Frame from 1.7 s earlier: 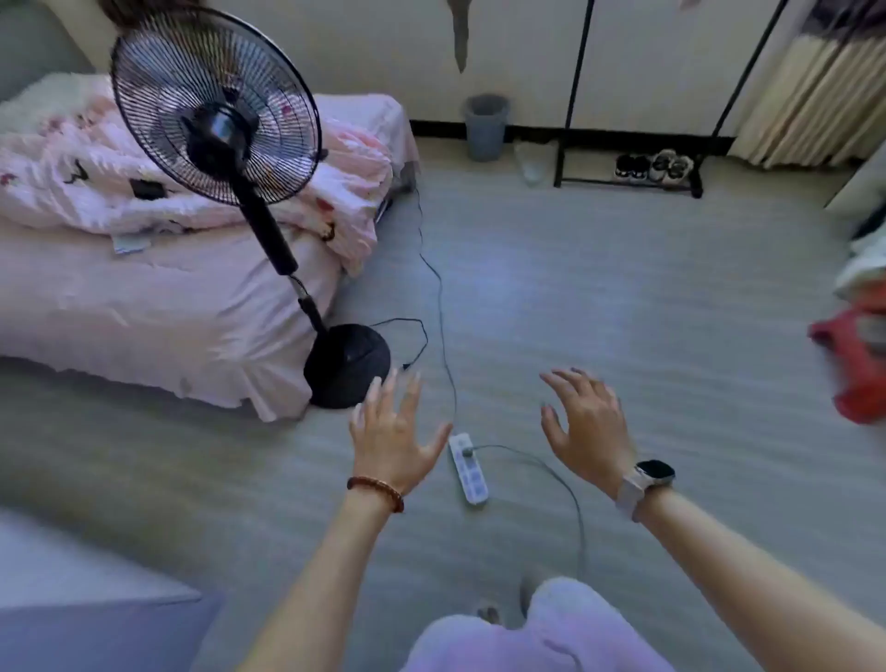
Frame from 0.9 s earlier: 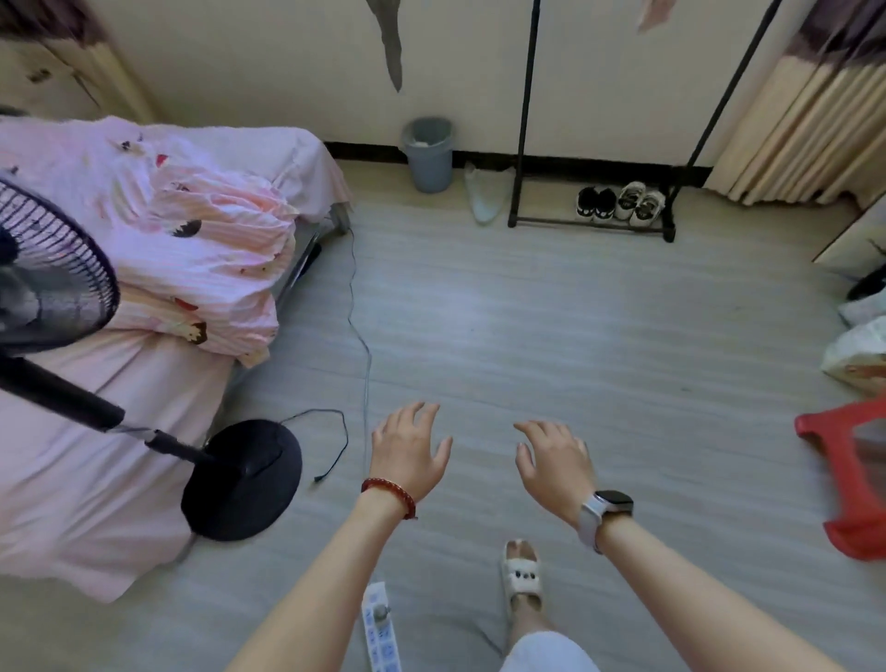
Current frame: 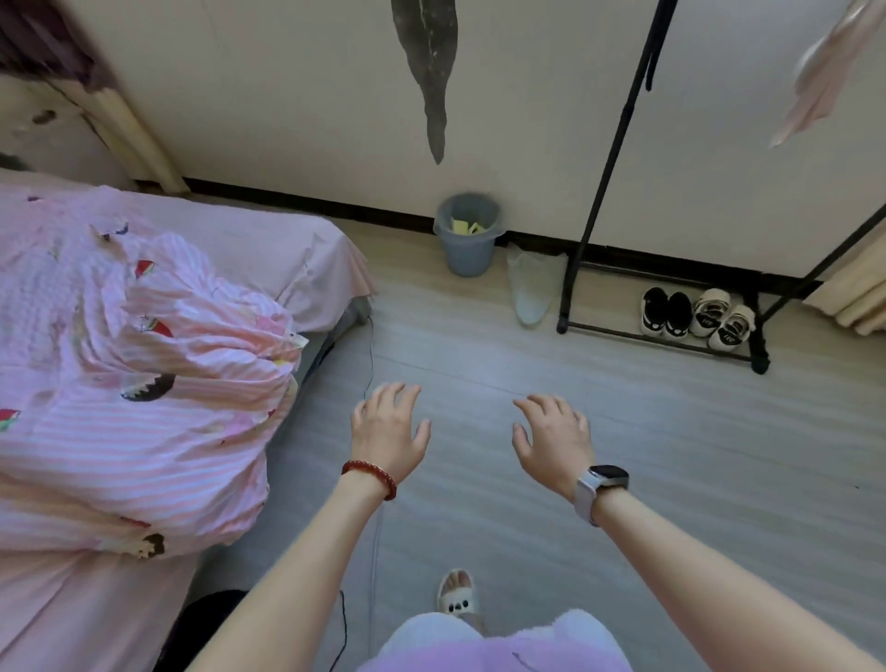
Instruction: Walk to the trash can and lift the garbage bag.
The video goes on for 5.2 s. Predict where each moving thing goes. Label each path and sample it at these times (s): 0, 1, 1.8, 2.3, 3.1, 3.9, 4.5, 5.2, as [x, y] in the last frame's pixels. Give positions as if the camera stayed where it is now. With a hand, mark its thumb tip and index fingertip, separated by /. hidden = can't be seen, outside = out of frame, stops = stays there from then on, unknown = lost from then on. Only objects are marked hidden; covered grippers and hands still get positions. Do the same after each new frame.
left hand: [424, 418]/[414, 389] [429, 132]/[427, 126] [459, 195]/[457, 192] [456, 191]/[456, 193] [469, 204]/[475, 198] [441, 204]/[440, 202] [442, 201]/[444, 199] [432, 193]/[432, 198]
right hand: [516, 421]/[515, 398] [478, 133]/[479, 130] [490, 198]/[493, 202] [488, 194]/[489, 197] [480, 206]/[479, 210] [496, 211]/[500, 207] [488, 205]/[490, 206] [502, 202]/[500, 204]

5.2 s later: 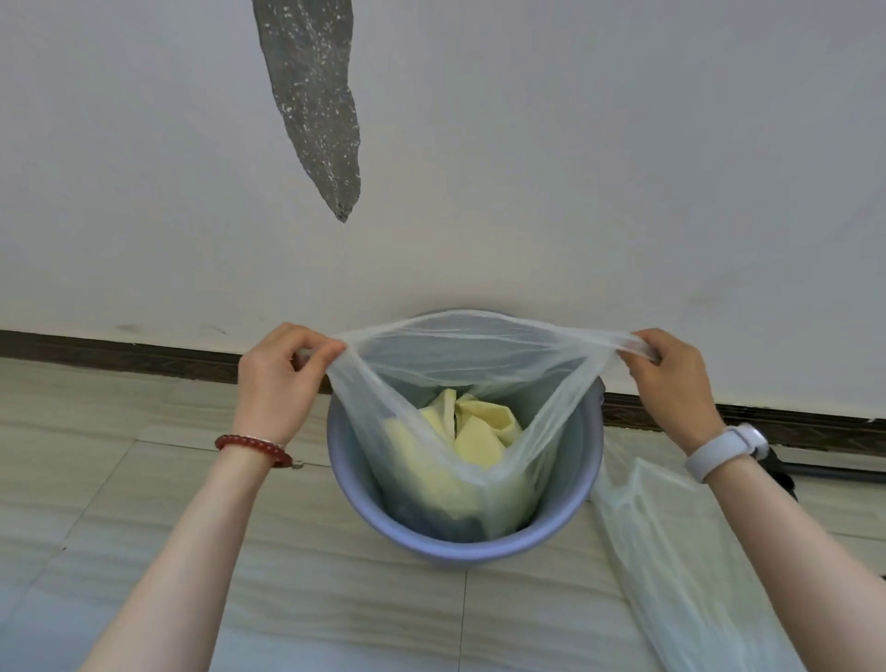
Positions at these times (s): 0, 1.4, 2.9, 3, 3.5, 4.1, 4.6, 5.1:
translucent garbage bag filled with yellow waste: [464, 427] [462, 435] [456, 449] [456, 450] [462, 459] [453, 459] [450, 454] [453, 450]
left hand: [334, 338]/[335, 360] [360, 357]/[345, 390] [468, 359]/[449, 353] [466, 362]/[447, 357] [429, 374]/[436, 377] [439, 367]/[417, 398] [387, 377]/[384, 406] [434, 371]/[421, 395]
right hand: [621, 345]/[611, 352] [594, 329]/[598, 312] [476, 343]/[462, 338] [472, 341]/[460, 339] [461, 382]/[452, 400] [477, 369]/[462, 367] [525, 364]/[514, 370] [483, 365]/[483, 378]

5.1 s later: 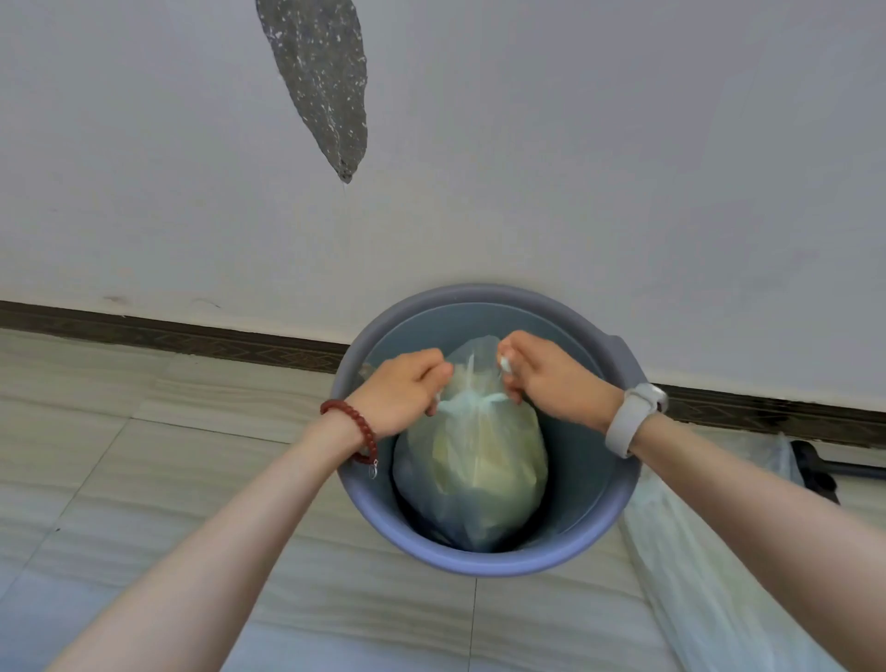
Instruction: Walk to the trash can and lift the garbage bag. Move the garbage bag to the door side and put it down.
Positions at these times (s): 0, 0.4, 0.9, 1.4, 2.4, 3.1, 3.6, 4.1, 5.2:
translucent garbage bag filled with yellow waste: [471, 450] [476, 451] [468, 463] [470, 459] [469, 461] [475, 459] [470, 456] [518, 188] hidden
left hand: [450, 359]/[436, 388] [440, 363]/[429, 388] [418, 325]/[407, 345] [420, 329]/[409, 346] [412, 328]/[406, 345] [417, 337]/[407, 338] [369, 353]/[359, 314] [305, 250]/[294, 240] unknown
right hand: [506, 353]/[507, 370] [532, 371]/[519, 371] [467, 449]/[459, 394] [506, 404]/[467, 411] [504, 463]/[466, 430] [544, 400]/[527, 379] [496, 350]/[501, 375] outside/[597, 77] unknown

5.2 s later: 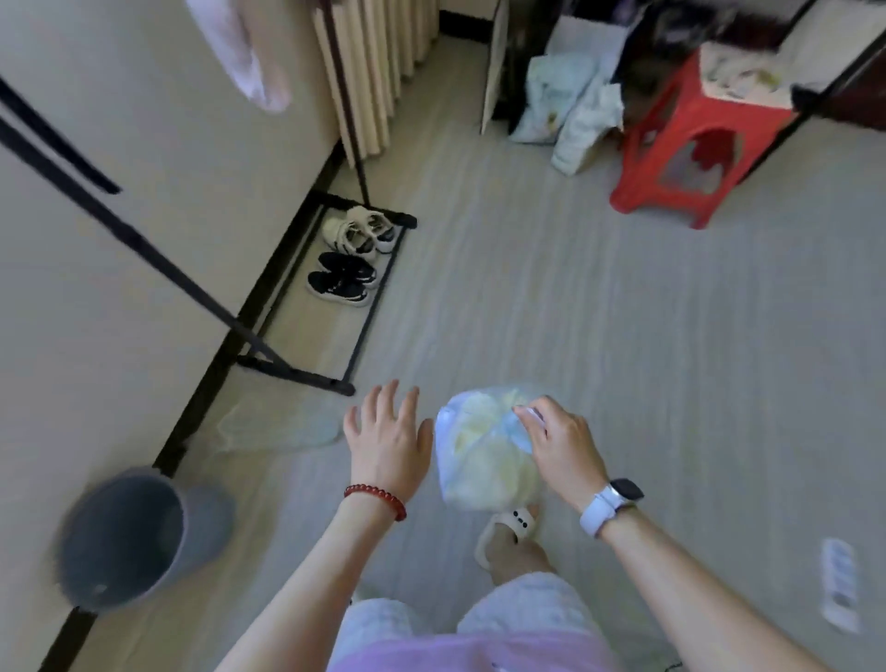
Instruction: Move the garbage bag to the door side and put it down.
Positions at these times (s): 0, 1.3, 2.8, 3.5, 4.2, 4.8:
translucent garbage bag filled with yellow waste: [489, 449] outside outside [801, 99] stops
left hand: [425, 422]/[411, 397] outside outside [864, 6]/outside outside outside
right hand: [522, 407]/[529, 424] outside outside [834, 59]/[827, 66] outside outside

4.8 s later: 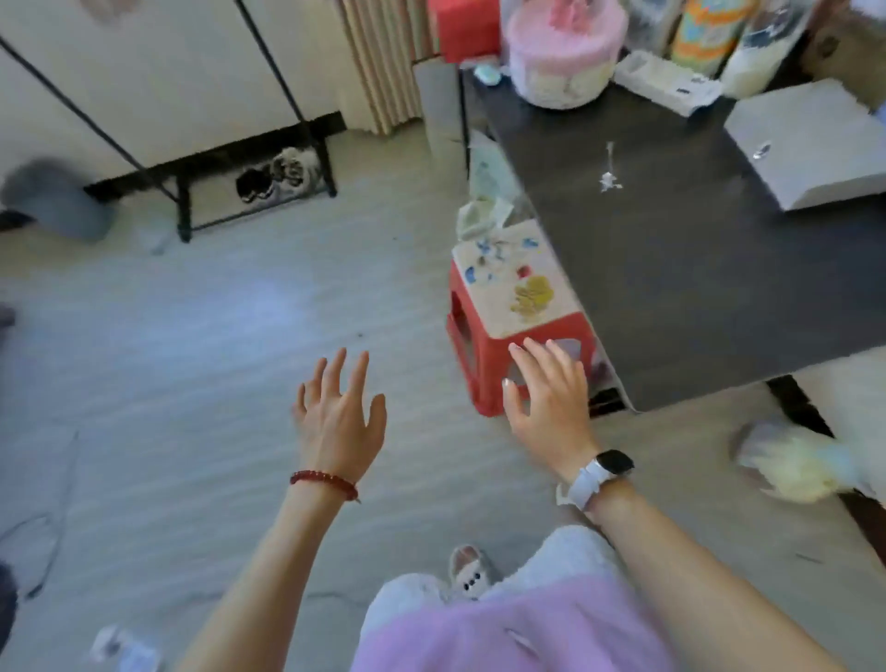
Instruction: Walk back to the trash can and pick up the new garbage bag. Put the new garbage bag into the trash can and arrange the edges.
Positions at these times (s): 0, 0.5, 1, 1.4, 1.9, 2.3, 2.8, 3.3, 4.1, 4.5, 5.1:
empty translucent garbage bag: [152, 229] [152, 229] [152, 229] [152, 229] [152, 229] [152, 229] [152, 229] [142, 205] outside [28, 169] [50, 185]
left hand: [378, 395]/[362, 360] [128, 359]/[111, 344] outside outside outside outside [39, 187]/[44, 185] [46, 188]/[52, 194] outside [13, 170]/[3, 164] [30, 169]/[31, 165]
right hand: [505, 380]/[508, 355] [179, 284]/[197, 279] [25, 176]/[23, 169] outside outside outside [98, 202]/[108, 197] [125, 205]/[132, 201] outside [14, 174]/[18, 174] [33, 159]/[38, 155]

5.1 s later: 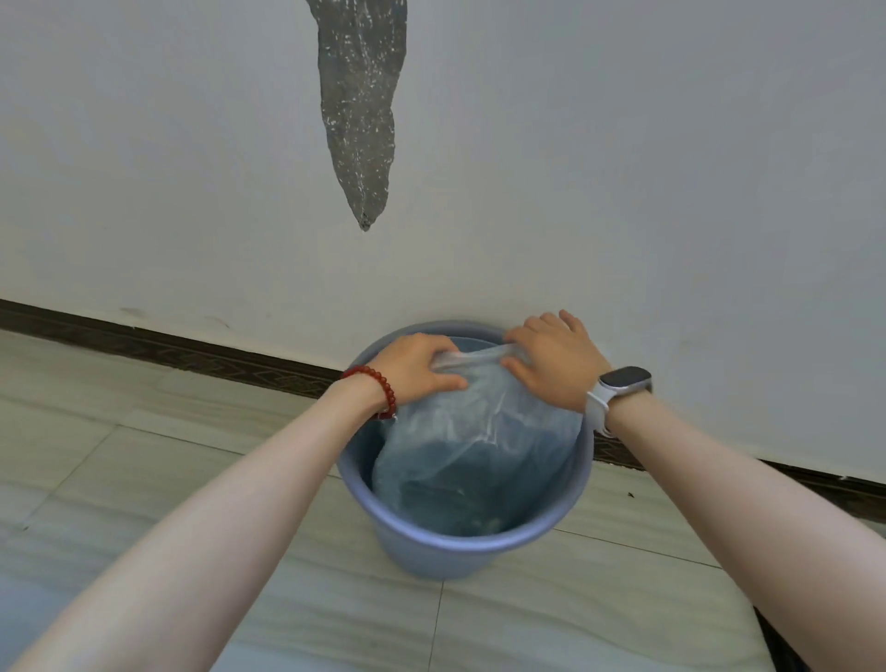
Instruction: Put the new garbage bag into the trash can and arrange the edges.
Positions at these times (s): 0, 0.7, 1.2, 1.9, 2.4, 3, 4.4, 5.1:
empty translucent garbage bag: [473, 441] [472, 449] [472, 430] [493, 527] [495, 526] [495, 525] [512, 469] [515, 467]
blue-gray plastic trash can: [464, 450] [464, 450] [464, 450] [491, 522] [482, 528] [487, 530] [512, 476] [512, 481]
left hand: [469, 378]/[459, 356] [393, 532]/[390, 528] [344, 412]/[328, 389] [452, 409]/[414, 382] [448, 353]/[437, 369] [404, 370]/[405, 380] [375, 415]/[386, 435] [344, 453]/[345, 450]
right hand: [505, 355]/[509, 340] [582, 535]/[561, 537] [629, 458]/[612, 443] [593, 413]/[591, 420] [564, 370]/[566, 383] [575, 380]/[567, 381] [559, 390]/[563, 340] [467, 515]/[450, 477]

